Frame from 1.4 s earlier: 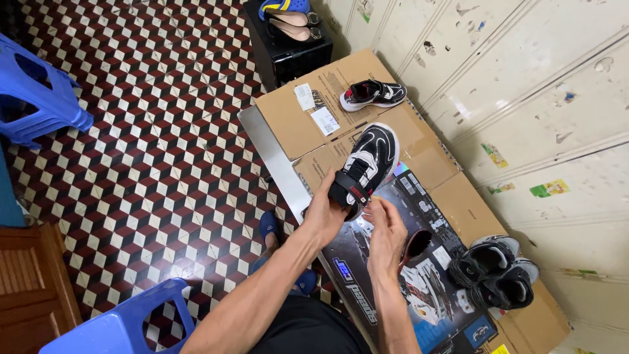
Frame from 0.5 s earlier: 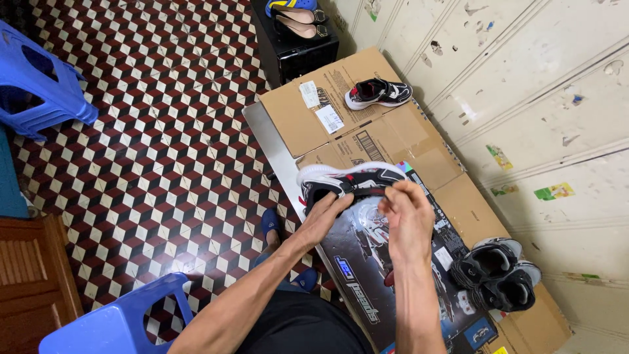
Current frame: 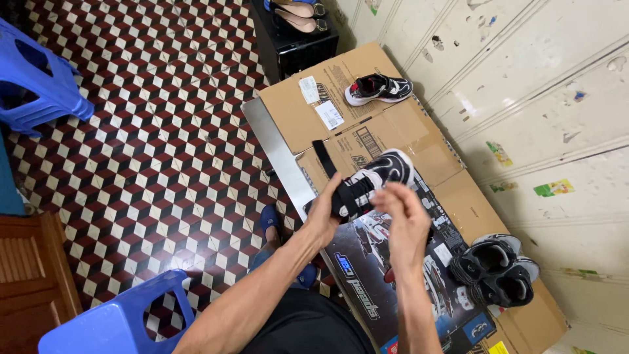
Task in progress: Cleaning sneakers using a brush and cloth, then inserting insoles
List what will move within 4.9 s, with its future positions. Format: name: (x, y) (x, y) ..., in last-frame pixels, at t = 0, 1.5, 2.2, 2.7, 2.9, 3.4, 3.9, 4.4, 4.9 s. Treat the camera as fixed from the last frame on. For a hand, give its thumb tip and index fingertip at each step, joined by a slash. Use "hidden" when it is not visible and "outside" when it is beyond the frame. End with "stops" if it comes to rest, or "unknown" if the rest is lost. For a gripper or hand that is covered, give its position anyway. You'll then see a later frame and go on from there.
black and white sneaker with strap: (369, 183) (353, 178) (366, 181) (358, 184) (357, 185) (368, 191) (374, 201) (369, 190) (380, 172)
left hand: (336, 174)/(351, 180) (333, 186)/(343, 186) (338, 192)/(355, 200) (335, 192)/(349, 198) (336, 193)/(348, 199) (339, 192)/(349, 195) (347, 211)/(348, 202) (324, 195)/(349, 212) (344, 181)/(356, 184)
right hand: (387, 195)/(386, 182) (343, 220)/(357, 205) (361, 220)/(379, 197) (361, 225)/(374, 205) (353, 225)/(372, 204) (367, 213)/(375, 201) (381, 210)/(388, 202) (392, 208)/(395, 193) (382, 215)/(392, 207)

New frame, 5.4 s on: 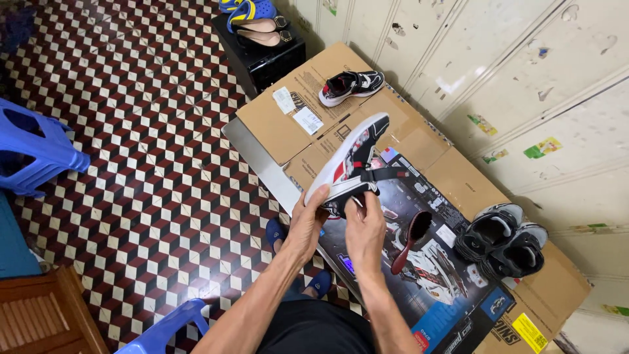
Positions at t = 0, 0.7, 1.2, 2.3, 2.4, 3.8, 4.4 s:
black and white sneaker with strap: (351, 164) (364, 178) (362, 188) (398, 156) (395, 157) (408, 173) (354, 139)
red insole with white underside: hidden hidden hidden hidden hidden (373, 160) (401, 163)
left hand: (322, 189)/(324, 182) (330, 199)/(336, 194) (332, 204)/(338, 198) (365, 148)/(375, 159) (367, 145)/(376, 159) (373, 148)/(384, 167) (359, 149)/(359, 179)
right hand: (348, 202)/(351, 202) (346, 210)/(347, 199) (349, 219)/(349, 210) (371, 175)/(379, 168) (372, 178)/(381, 171) (367, 165)/(370, 166) (392, 180)/(397, 176)

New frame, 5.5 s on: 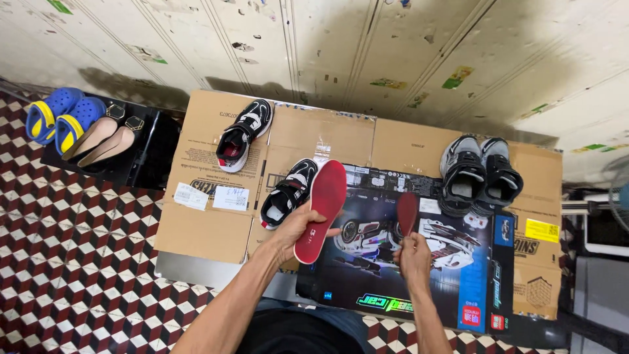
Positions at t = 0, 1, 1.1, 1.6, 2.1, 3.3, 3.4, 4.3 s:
red insole with white underside: (320, 211) (293, 247) (296, 252) (298, 269) (285, 252) (241, 184) (257, 200) (268, 217)
dark red shoe brush: (406, 223) (361, 209) (332, 218) (335, 188) (320, 180) (298, 226) (297, 190) (288, 199)
left hand: (324, 217)/(334, 194) (313, 225)/(325, 202) (316, 231)/(329, 205) (304, 202)/(329, 186) (280, 188)/(318, 180) (225, 138)/(253, 127) (254, 153)/(287, 144) (277, 173)/(307, 175)
right hand: (406, 236)/(408, 235) (363, 241)/(378, 213) (339, 247)/(351, 220) (331, 212)/(343, 186) (323, 205)/(333, 185) (313, 256)/(321, 226) (306, 222)/(311, 194) (295, 228)/(299, 198)

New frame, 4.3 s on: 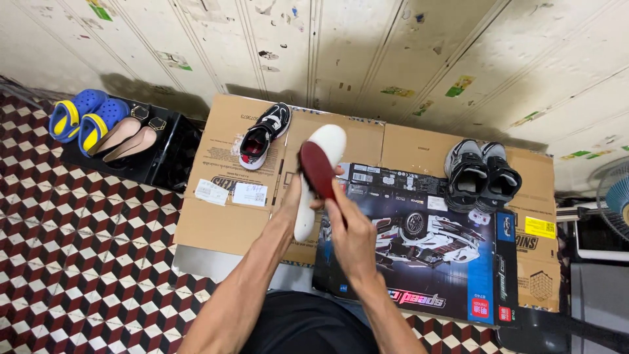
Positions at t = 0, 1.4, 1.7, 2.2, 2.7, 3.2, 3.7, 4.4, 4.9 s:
black and white sneaker with strap: (303, 189) (303, 189) (303, 189) (303, 189) (302, 182) (332, 139) (328, 128) (288, 145) (296, 137)
red insole with white underside: (316, 184) (347, 207) (363, 207) (369, 191) stops
dark red shoe brush: (321, 180) (370, 179) (391, 221) (379, 228) (352, 252) (371, 207) (357, 183) (366, 197) (337, 214)
left hand: (307, 160)/(333, 163) (344, 186)/(361, 191) (365, 192)/(371, 207) (300, 217)/(300, 212) (290, 187)/(290, 197) (304, 150)/(323, 150) (304, 134)/(320, 131) (278, 149)/(301, 139) (276, 142)/(287, 133)
right hand: (329, 204)/(333, 177) (374, 197)/(382, 179) (393, 232)/(385, 230) (383, 242)/(378, 240) (356, 265)/(351, 264) (371, 226)/(367, 225) (363, 208)/(374, 187) (374, 208)/(363, 223) (340, 233)/(346, 208)

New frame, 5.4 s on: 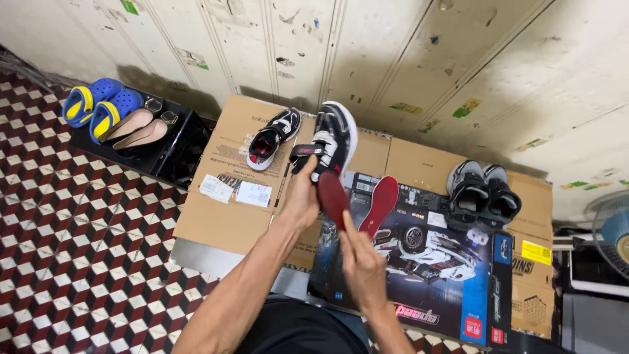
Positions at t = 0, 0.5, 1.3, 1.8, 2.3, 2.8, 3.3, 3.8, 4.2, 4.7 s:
black and white sneaker with strap: (330, 148) (340, 170) (339, 174) (324, 175) (307, 171) (308, 178) (302, 168) (316, 171) (329, 175) (337, 169)
dark red shoe brush: (336, 208) (413, 159) (328, 176) (302, 184) (367, 164) (323, 175) (399, 164) (389, 157) (398, 155) (329, 205)
left hand: (315, 156)/(332, 158) (333, 184)/(332, 176) (348, 201)/(347, 196) (331, 199)/(332, 193) (327, 192)/(326, 193) (327, 205)/(328, 201) (320, 186)/(316, 191) (327, 189)/(320, 185) (321, 186)/(323, 175) (294, 163)/(326, 163)
right hand: (345, 227)/(352, 202) (411, 177)/(422, 159) (338, 200)/(340, 179) (338, 205)/(331, 181) (366, 191)/(369, 171) (334, 207)/(335, 182) (393, 190)/(401, 170) (379, 187)/(389, 166) (387, 187)/(399, 164) (341, 235)/(347, 209)

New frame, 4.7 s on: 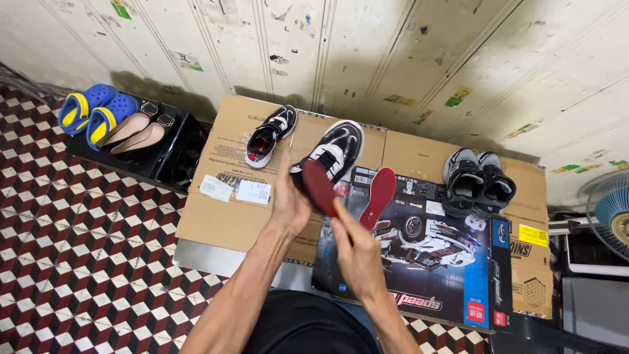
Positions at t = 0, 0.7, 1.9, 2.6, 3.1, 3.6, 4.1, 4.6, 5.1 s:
black and white sneaker with strap: (329, 159) (323, 164) (323, 218) (331, 222) (321, 234) (329, 224) (346, 217) (359, 205) (375, 207)
dark red shoe brush: (323, 195) (324, 223) (408, 258) (446, 270) (409, 228) (441, 237) stops
left hand: (286, 156)/(319, 155) (285, 161)/(321, 164) (312, 230)/(322, 219) (318, 232)/(323, 222) (316, 239)/(318, 233) (321, 231)/(321, 224) (340, 233)/(339, 226) (345, 229)/(347, 220) (362, 230)/(362, 220)
right hand: (336, 223)/(341, 198) (338, 249)/(342, 222) (387, 240)/(384, 248) (416, 261)/(414, 236) (398, 227)/(399, 204) (430, 248)/(439, 234) (368, 233)/(365, 242) (362, 210)/(364, 220) (377, 202)/(368, 205)

